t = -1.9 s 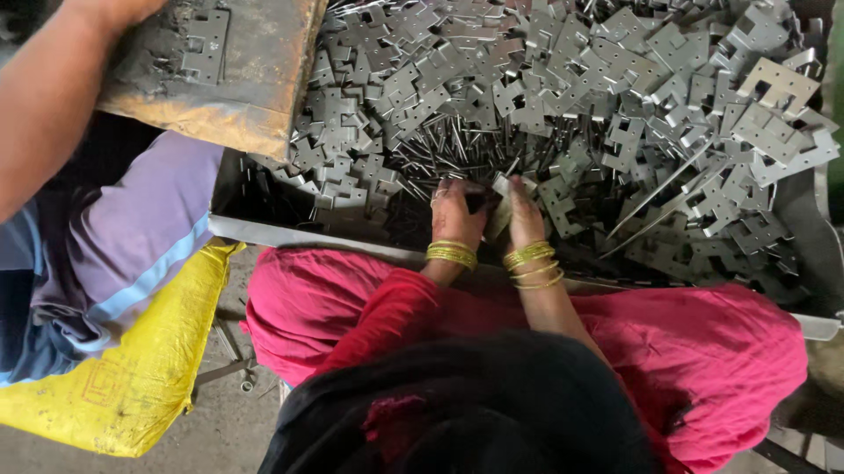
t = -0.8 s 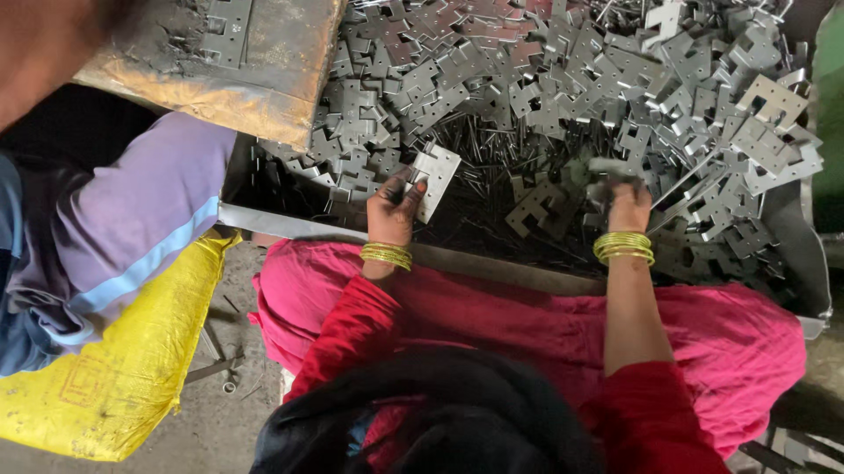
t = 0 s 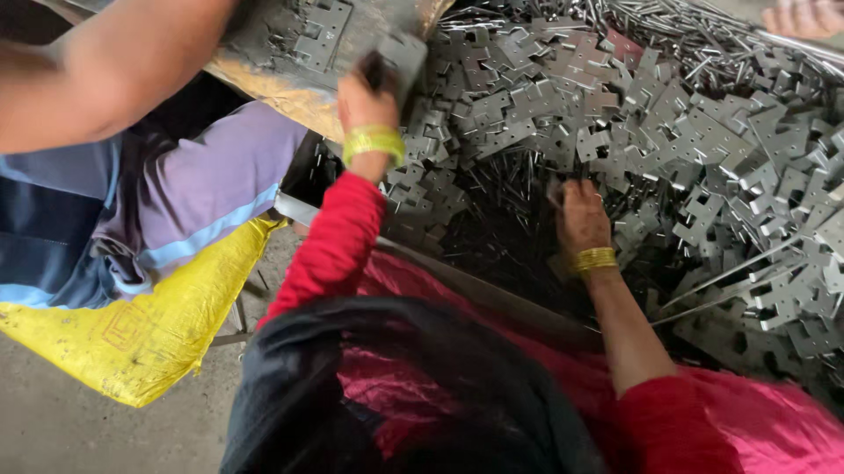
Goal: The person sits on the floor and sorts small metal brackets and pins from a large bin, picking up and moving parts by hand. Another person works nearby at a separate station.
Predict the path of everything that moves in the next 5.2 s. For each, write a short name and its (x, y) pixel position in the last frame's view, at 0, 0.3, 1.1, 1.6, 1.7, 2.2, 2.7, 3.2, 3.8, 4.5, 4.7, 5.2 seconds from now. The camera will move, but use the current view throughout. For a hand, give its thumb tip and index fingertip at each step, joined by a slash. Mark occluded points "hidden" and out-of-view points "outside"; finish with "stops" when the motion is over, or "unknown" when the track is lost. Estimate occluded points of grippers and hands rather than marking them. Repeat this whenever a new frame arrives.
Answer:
steel hinge: (400, 61) (375, 54) (307, 37) (307, 37) (307, 37) (307, 37) hidden hidden hidden hidden hidden hidden
steel hinge: (559, 192) (600, 266) (584, 256) (584, 257) (583, 243) (509, 231) (506, 219) (474, 182) (419, 119) (349, 38) stops
steel hinge: hidden hidden hidden hidden hidden hidden hidden hidden (547, 198) (620, 242) (594, 246) (575, 225)
left hand: (387, 71)/(370, 60) (353, 24)/(337, 2) (460, 180)/(456, 179) (563, 238)/(558, 220) (558, 242)/(545, 218) (488, 228)/(482, 206) (493, 225)/(489, 204) (470, 186)/(466, 175) (361, 30)/(342, 8) (486, 178)/(485, 175) (536, 193)/(523, 183) (521, 199)/(527, 193)
right hand: (561, 206)/(568, 192) (584, 276)/(612, 235) (564, 236)/(556, 231) (565, 237)/(550, 233) (559, 236)/(552, 231) (605, 274)/(593, 256) (577, 216)/(591, 208) (574, 237)/(569, 225) (526, 206)/(534, 196) (601, 239)/(603, 225) (582, 241)/(581, 228) (559, 234)/(558, 229)

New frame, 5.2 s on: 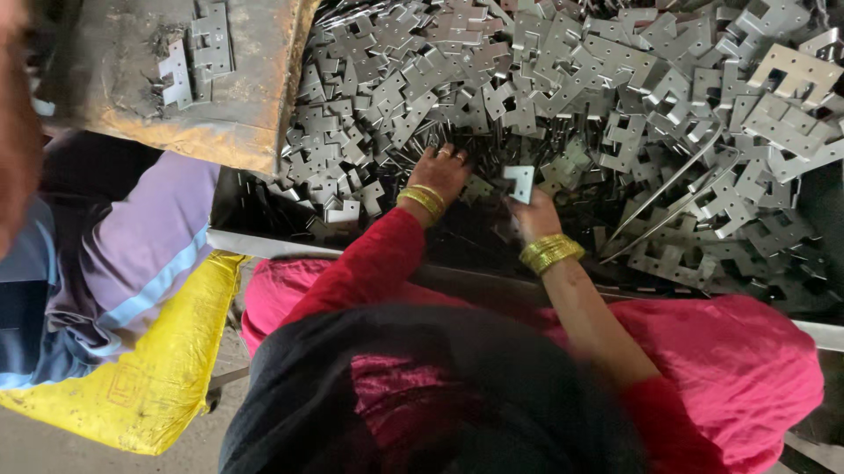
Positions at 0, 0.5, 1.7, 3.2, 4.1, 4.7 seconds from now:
steel hinge: (517, 188) (499, 199) (450, 182) (238, 65) stops
steel hinge: hidden hidden hidden (440, 171) (559, 198) (513, 208)
left hand: (460, 175)/(467, 167) (393, 185)/(382, 178) (449, 209)/(444, 192) (325, 220)/(318, 203) (417, 197)/(419, 190) (493, 200)/(490, 182)
right hand: (509, 200)/(509, 195) (505, 212)/(511, 203) (461, 182)/(468, 177) (443, 191)/(447, 173) (550, 204)/(551, 195) (536, 201)/(519, 210)

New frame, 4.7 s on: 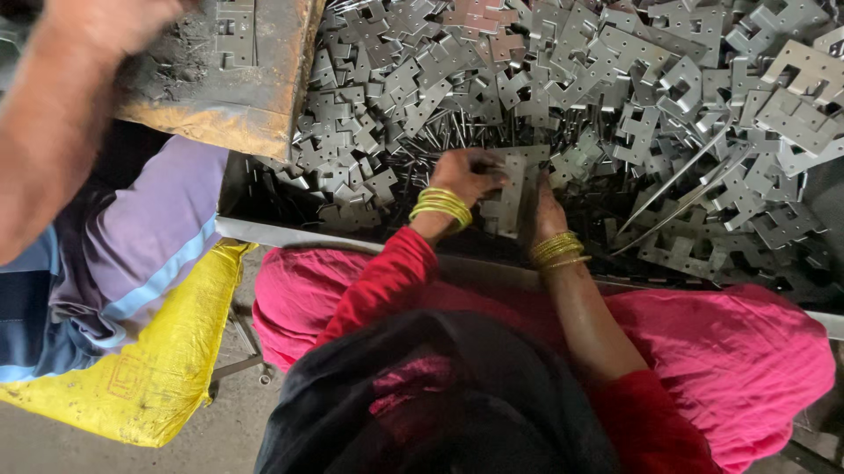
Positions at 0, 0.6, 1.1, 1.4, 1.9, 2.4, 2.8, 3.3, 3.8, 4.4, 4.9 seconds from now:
steel hinge: (514, 191) (421, 178) (193, 38) (219, 61) (219, 61) (219, 61) (219, 61) (219, 61) (219, 61) hidden hidden
steel hinge: hidden hidden (483, 178) (486, 123) (574, 141) (533, 194) (502, 193) (442, 192) (265, 49) (236, 60) (213, 69)
steel hinge: hidden hidden hidden hidden hidden hidden hidden hidden (591, 157) (501, 163) (572, 139)
left hand: (496, 182)/(493, 164) (420, 184)/(411, 174) (225, 54)/(194, 52) (358, 130)/(338, 111) (475, 166)/(476, 155) (473, 160)/(488, 145) (493, 178)/(490, 126) (441, 201)/(423, 177) (293, 82)/(262, 57) (389, 146)/(374, 108) (381, 180)/(376, 172)
right hand: (536, 185)/(518, 194) (538, 173)/(573, 145) (483, 180)/(488, 161) (482, 139)/(488, 123) (549, 142)/(555, 141) (545, 172)/(537, 173) (524, 166)/(497, 164) (608, 125)/(643, 128) (625, 143)/(624, 141) (510, 165)/(520, 161) (552, 136)/(562, 131)

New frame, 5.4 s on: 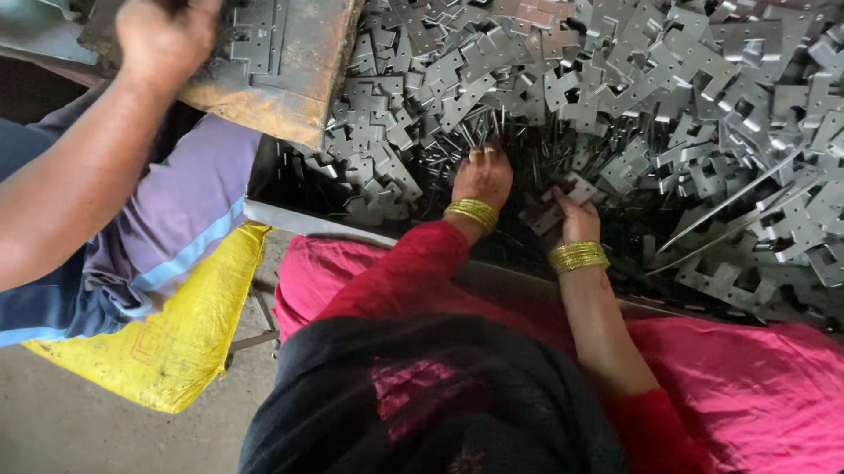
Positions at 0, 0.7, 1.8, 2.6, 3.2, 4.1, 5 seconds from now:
steel hinge: (561, 204) (531, 203) (431, 165) (335, 102) (259, 53) (259, 53) hidden
steel hinge: hidden hidden hidden (556, 197) (562, 180) (596, 219) (542, 188)
left hand: (488, 157)/(488, 135) (514, 195)/(492, 173) (430, 175)/(421, 167) unknown
right hand: (558, 188)/(557, 180) (548, 182)/(531, 185) (624, 174)/(626, 189) (555, 202)/(548, 187) (559, 154)/(543, 149) (599, 197)/(600, 192) (541, 183)/(540, 175)

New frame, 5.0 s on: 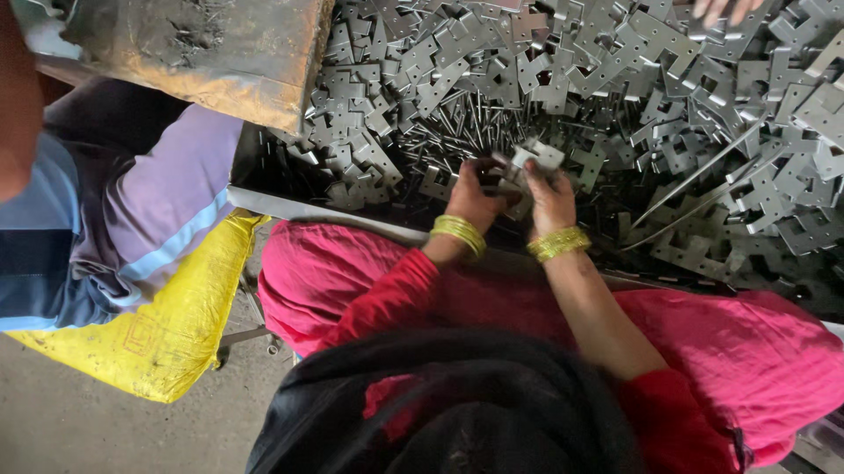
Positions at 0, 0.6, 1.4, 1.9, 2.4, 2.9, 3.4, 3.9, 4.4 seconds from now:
steel hinge: (530, 171) (350, 105) (271, 19) stops
steel hinge: hidden hidden (599, 145) (569, 147) (699, 167) (589, 182) (545, 200) (553, 195) (544, 190)
left hand: (508, 199)/(492, 168) (340, 122)/(334, 109) (489, 167)/(492, 162) (491, 149)/(466, 132) (576, 173)/(559, 171) (449, 138)/(447, 131) (386, 102)/(383, 98) (420, 106)/(410, 106) (483, 133)/(464, 123)
right hand: (529, 165)/(528, 158) (503, 162)/(483, 162) (594, 137)/(598, 130) (568, 164)/(586, 147) (715, 142)/(704, 143) (597, 162)/(591, 159) (541, 184)/(542, 177) (551, 175)/(546, 173) (550, 173)/(544, 169)

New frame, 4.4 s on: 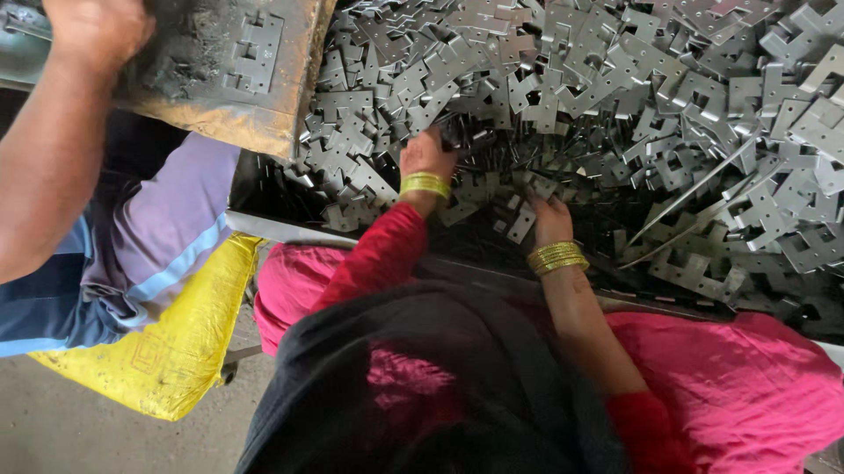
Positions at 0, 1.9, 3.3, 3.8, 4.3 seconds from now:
steel hinge: (527, 208) hidden (222, 67) stops
steel hinge: hidden hidden (469, 165) (366, 174) (369, 162)
notched steel hinge leaf: hidden hidden hidden (494, 176) (520, 186)
right hand: (534, 191)/(528, 187) (499, 136)/(516, 137) (488, 153)/(483, 151) (490, 176)/(502, 156) (490, 167)/(515, 154)

